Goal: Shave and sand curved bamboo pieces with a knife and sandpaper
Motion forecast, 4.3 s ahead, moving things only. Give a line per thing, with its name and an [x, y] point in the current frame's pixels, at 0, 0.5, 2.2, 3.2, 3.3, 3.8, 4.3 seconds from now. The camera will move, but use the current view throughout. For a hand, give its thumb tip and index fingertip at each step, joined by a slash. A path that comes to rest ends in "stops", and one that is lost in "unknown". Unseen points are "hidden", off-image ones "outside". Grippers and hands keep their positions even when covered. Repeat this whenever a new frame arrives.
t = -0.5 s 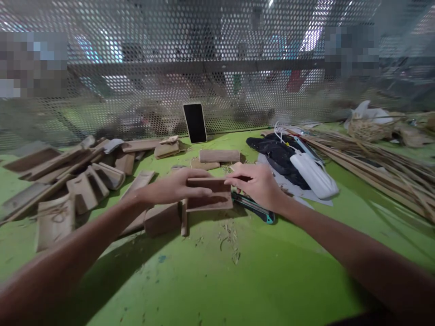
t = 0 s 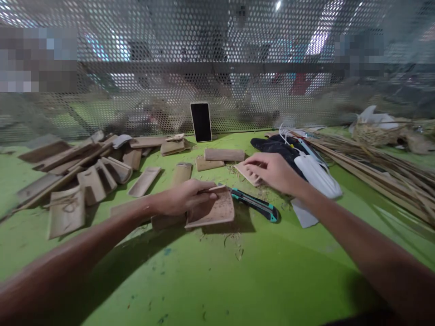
curved bamboo piece: [211, 206] [210, 205] [209, 207] [206, 208] [206, 209] [204, 212] [204, 217]
small gray sandpaper piece: [304, 215] [304, 215] [281, 181] [207, 187] [208, 185] [207, 185] [209, 188]
left hand: [219, 197]/[224, 198] [219, 196]/[216, 205] [217, 197]/[215, 203] [216, 197]/[212, 202] [216, 196]/[213, 202] [216, 199]/[210, 206] [215, 202]/[209, 209]
right hand: [247, 169]/[242, 169] [270, 180]/[256, 166] [286, 180]/[286, 177] [209, 185]/[193, 174] [208, 185]/[195, 172] [206, 185]/[192, 171] [205, 187]/[188, 177]

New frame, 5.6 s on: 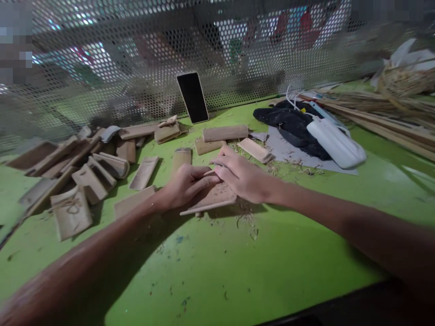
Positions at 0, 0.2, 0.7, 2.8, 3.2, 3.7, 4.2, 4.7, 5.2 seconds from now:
curved bamboo piece: [211, 196] [210, 196] [210, 186] [209, 197] [217, 193] stops
small gray sandpaper piece: [222, 167] [215, 168] [225, 161] [210, 185] [221, 167] stops
left hand: [218, 178]/[212, 188] [218, 178]/[212, 188] [220, 177]/[218, 180] [211, 181]/[207, 189] [214, 183]/[207, 190] [211, 180]/[207, 188] [212, 179]/[208, 187] [214, 178]/[211, 185] [214, 178]/[214, 183]
right hand: [208, 165]/[215, 181] [208, 168]/[218, 183] [215, 164]/[220, 173] [205, 180]/[203, 170] [206, 173]/[202, 171] [206, 173]/[206, 171] [209, 172]/[209, 168] [208, 174]/[206, 160] [211, 173]/[216, 169]

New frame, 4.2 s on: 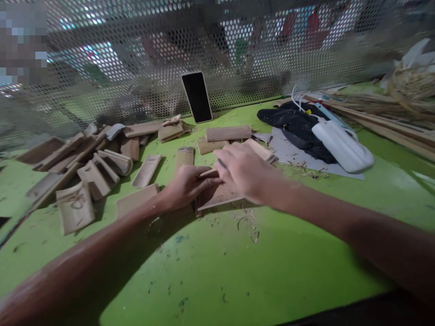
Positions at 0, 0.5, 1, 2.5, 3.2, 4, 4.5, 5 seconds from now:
small gray sandpaper piece: [223, 165] [219, 169] [222, 168] [217, 176] [223, 164] [227, 167] [228, 170] [234, 150]
left hand: [213, 179]/[210, 187] [216, 178]/[213, 185] [216, 178]/[216, 183] [219, 179]/[210, 189] [222, 183]/[213, 190] [221, 185]/[215, 190] [217, 184]/[214, 192] [223, 180]/[218, 185]
right hand: [211, 172]/[212, 169] [210, 174]/[209, 160] [214, 173]/[218, 169] [209, 172]/[217, 169] [208, 177]/[214, 165] [212, 179]/[222, 174] [207, 182]/[226, 184] [222, 136]/[225, 154]

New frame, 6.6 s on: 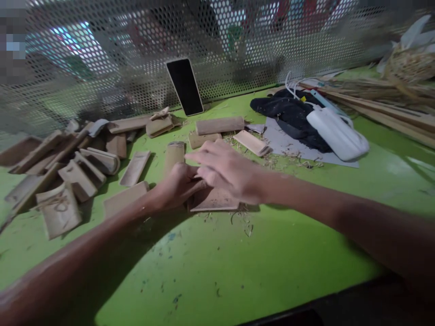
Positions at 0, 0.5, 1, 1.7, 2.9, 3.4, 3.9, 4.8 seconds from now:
curved bamboo piece: hidden [213, 194] [211, 197] [213, 184] [212, 182] [211, 181] [208, 174] [210, 190]
small gray sandpaper piece: hidden [214, 165] [214, 161] [213, 155] [219, 153] [219, 154] [218, 157] [217, 163]
right hand: [197, 170]/[181, 161] [199, 165]/[188, 159] [194, 174]/[179, 167] [197, 162]/[196, 165] [206, 159]/[201, 152] [202, 163]/[199, 156] unknown

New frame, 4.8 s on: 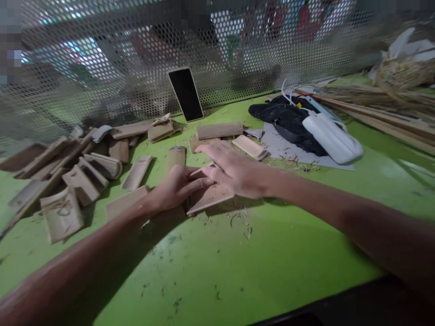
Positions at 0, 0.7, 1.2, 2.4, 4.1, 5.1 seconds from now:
curved bamboo piece: [210, 193] [211, 193] [212, 190] [209, 194] [213, 181] [219, 183]
small gray sandpaper piece: [216, 167] [218, 166] [222, 161] [215, 170] [240, 147] [222, 165]
left hand: [214, 180]/[202, 190] [215, 182]/[210, 188] [215, 183]/[207, 190] [216, 181]/[209, 188] [213, 172]/[214, 175] [209, 180]/[218, 181]
right hand: [201, 169]/[190, 157] [200, 171]/[195, 170] [202, 173]/[198, 173] [202, 166]/[195, 169] [225, 142]/[218, 150] [229, 185]/[215, 169]

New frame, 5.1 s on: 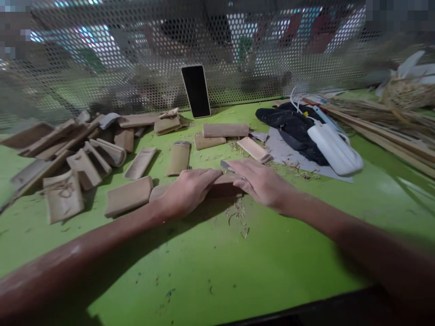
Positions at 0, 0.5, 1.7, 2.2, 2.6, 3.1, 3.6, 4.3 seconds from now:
curved bamboo piece: [222, 183] [222, 181] [222, 183] [224, 184] [230, 180] [227, 178] [229, 177] [223, 179]
small gray sandpaper piece: [227, 166] [230, 167] [242, 193] [244, 191] [251, 179] [245, 178] [247, 176] [240, 181]
left hand: [212, 178]/[220, 181] [220, 181]/[231, 175] [222, 179]/[217, 191] [230, 177]/[224, 193] [229, 175]/[221, 193] [228, 176]/[218, 190] [228, 177]/[220, 188] [228, 177]/[214, 188]
right hand: [232, 185]/[219, 169] [235, 175]/[217, 159] [227, 182]/[219, 171] [231, 178]/[223, 173] [228, 178]/[222, 167] [223, 186]/[219, 166] [224, 185]/[218, 168] [222, 190]/[218, 165]

